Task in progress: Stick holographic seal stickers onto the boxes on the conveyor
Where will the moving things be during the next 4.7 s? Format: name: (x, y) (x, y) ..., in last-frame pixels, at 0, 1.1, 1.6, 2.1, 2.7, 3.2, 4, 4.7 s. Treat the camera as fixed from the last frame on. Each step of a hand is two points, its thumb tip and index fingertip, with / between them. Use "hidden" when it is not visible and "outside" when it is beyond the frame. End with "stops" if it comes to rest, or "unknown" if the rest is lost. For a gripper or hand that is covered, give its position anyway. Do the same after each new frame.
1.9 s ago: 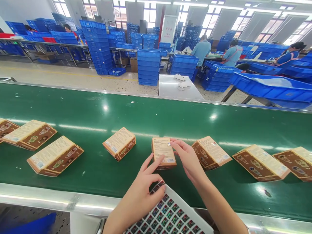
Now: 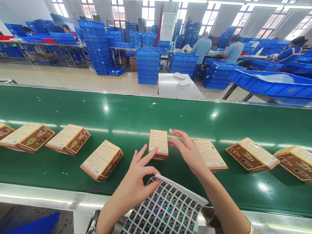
sheet of holographic stickers: (163, 211) (207, 215) (219, 222) (202, 219) (197, 228) (191, 229) (234, 229) (226, 229)
holographic seal sticker: (171, 131) (241, 142) (241, 142) (241, 142) hidden hidden hidden hidden
holographic seal sticker: hidden hidden hidden hidden hidden hidden (237, 148) (234, 155)
left hand: (157, 180)/(160, 185) (194, 187)/(193, 192) (196, 195)/(189, 180) (181, 183)/(180, 195) (182, 191)/(183, 204) (180, 193)/(175, 204) (236, 212)/(237, 214) (236, 213)/(236, 214)
right hand: (173, 137)/(172, 133) (208, 135)/(209, 132) (212, 190)/(216, 195) (215, 186)/(220, 199) (197, 197)/(205, 201) (201, 189)/(198, 192) (235, 150)/(229, 146) (230, 153)/(231, 155)

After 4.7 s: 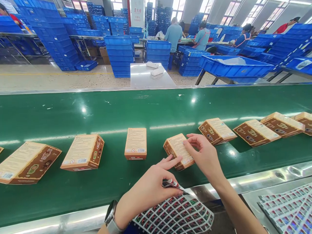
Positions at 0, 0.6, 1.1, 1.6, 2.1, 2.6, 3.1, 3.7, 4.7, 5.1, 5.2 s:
sheet of holographic stickers: (175, 215) (176, 205) (188, 194) (182, 202) (181, 203) (173, 196) (189, 194) (193, 197) (173, 207) (192, 198) (194, 198)
holographic seal sticker: (185, 141) (207, 140) (207, 140) hidden hidden hidden hidden hidden hidden hidden hidden
holographic seal sticker: hidden hidden (198, 140) (185, 130) (185, 127) hidden hidden hidden hidden hidden hidden
holographic seal sticker: hidden hidden hidden hidden hidden hidden hidden hidden (162, 168) (188, 130) (190, 131)
left hand: (185, 196)/(184, 197) (173, 171)/(165, 183) (177, 167)/(179, 171) (181, 174)/(185, 180) (182, 172)/(181, 178) (167, 166)/(158, 181) (183, 166)/(184, 171) (189, 168)/(191, 176) (165, 170)/(165, 182) (187, 174)/(189, 177) (191, 173)/(193, 176)
right hand: (184, 139)/(187, 141) (180, 170)/(175, 168) (200, 140)/(197, 143) (187, 128)/(184, 129) (186, 125)/(192, 121) (177, 164)/(174, 165) (191, 129)/(189, 132) (188, 130)/(190, 132) (170, 165)/(169, 169) (189, 128)/(187, 131) (190, 129)/(188, 133)

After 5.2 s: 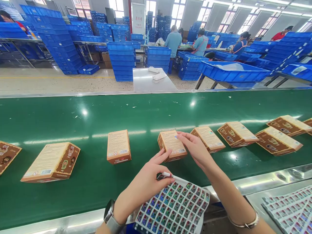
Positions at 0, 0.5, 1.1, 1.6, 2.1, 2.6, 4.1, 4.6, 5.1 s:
sheet of holographic stickers: (175, 208) (171, 213) (156, 215) (136, 213) (136, 217) (180, 203) (169, 210) (164, 212) (170, 213)
holographic seal sticker: hidden hidden hidden (133, 173) (146, 137) (176, 130) hidden hidden hidden
holographic seal sticker: hidden hidden hidden hidden hidden hidden (170, 171) (176, 139) (182, 139)
left hand: (174, 181)/(176, 184) (176, 183)/(176, 187) (152, 175)/(146, 186) (141, 173)/(134, 185) (146, 184)/(145, 190) (186, 174)/(188, 178) (168, 183)/(170, 184) (169, 187)/(169, 192) (176, 185)/(177, 189)
right hand: (176, 134)/(176, 138) (176, 135)/(181, 134) (148, 172)/(145, 173) (139, 168)/(139, 173) (145, 135)/(147, 138) (176, 128)/(181, 124) (177, 179)/(169, 181) (175, 137)/(174, 139) (181, 137)/(185, 136)

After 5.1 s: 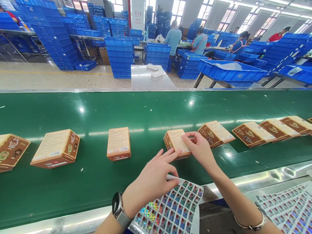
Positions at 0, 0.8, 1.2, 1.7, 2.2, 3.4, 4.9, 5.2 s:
sheet of holographic stickers: (172, 208) (146, 208) (134, 211) (128, 215) (158, 198) (136, 206) (157, 189) (145, 191)
holographic seal sticker: hidden hidden (140, 180) (151, 135) (170, 131) hidden hidden hidden
holographic seal sticker: hidden hidden hidden hidden hidden (147, 171) (173, 128) hidden
left hand: (176, 181)/(178, 185) (146, 181)/(146, 187) (138, 180)/(140, 186) (134, 181)/(136, 187) (161, 169)/(164, 174) (142, 170)/(142, 179) (161, 156)/(161, 164) (147, 157)/(148, 165)
right hand: (182, 134)/(185, 134) (155, 178)/(158, 182) (146, 177)/(142, 175) (152, 138)/(153, 140) (170, 130)/(170, 132) (151, 169)/(147, 166) (175, 126)/(173, 123) (163, 155)/(160, 156)

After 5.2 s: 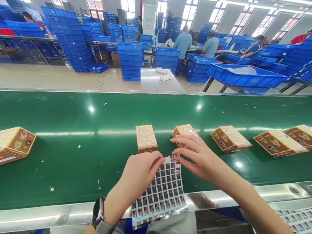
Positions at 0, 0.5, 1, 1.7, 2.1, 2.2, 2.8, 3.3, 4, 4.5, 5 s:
sheet of holographic stickers: (160, 190) (145, 200) (147, 203) (145, 205) (121, 214) (116, 214) (111, 221) (116, 220) (120, 215) (120, 221) (112, 225)
holographic seal sticker: (173, 157) (162, 132) (164, 133) (178, 135) (178, 135) (178, 135) hidden hidden hidden hidden hidden
holographic seal sticker: hidden hidden hidden hidden (141, 177) (136, 178) (130, 151) (134, 156) (125, 163) (125, 163) (133, 158)
left hand: (161, 158)/(162, 165) (151, 165)/(149, 173) (157, 166)/(156, 174) (149, 173)/(149, 178) (130, 176)/(133, 184) (127, 178)/(129, 185) (118, 179)/(122, 185) (109, 197)/(109, 204) (118, 194)/(119, 200) (120, 197)/(116, 205) (114, 197)/(111, 207)
right hand: (177, 157)/(174, 157) (164, 132)/(163, 132) (163, 132)/(166, 135) (159, 172)/(161, 175) (142, 177)/(140, 177) (140, 178)/(136, 175) (130, 190)/(129, 158) (135, 187)/(134, 157) (130, 189)/(124, 164) (128, 191)/(123, 163) (133, 187)/(136, 155)

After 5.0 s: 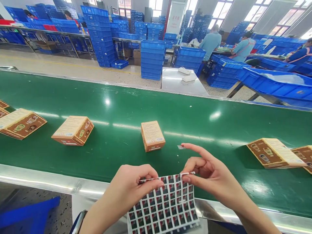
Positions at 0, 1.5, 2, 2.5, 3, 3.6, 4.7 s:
sheet of holographic stickers: (163, 205) (181, 189) (196, 189) (207, 192) (172, 194) (145, 198) (171, 199)
brown and cream box: (153, 136) (201, 132) (227, 133) (250, 138) stops
holographic seal sticker: (181, 147) (201, 127) (212, 130) (220, 132) hidden hidden hidden
holographic seal sticker: hidden hidden hidden hidden hidden (163, 129) (181, 131)
left hand: (160, 181)/(156, 189) (191, 166)/(191, 168) (207, 169)/(208, 171) (214, 167)/(212, 171) (174, 166)/(173, 173) (149, 173)/(149, 179) (174, 177)/(174, 181)
right hand: (184, 175)/(180, 146) (203, 125)/(200, 127) (213, 128)/(210, 129) (228, 126)/(227, 120) (195, 163)/(191, 165) (165, 128)/(163, 127) (185, 127)/(187, 122)

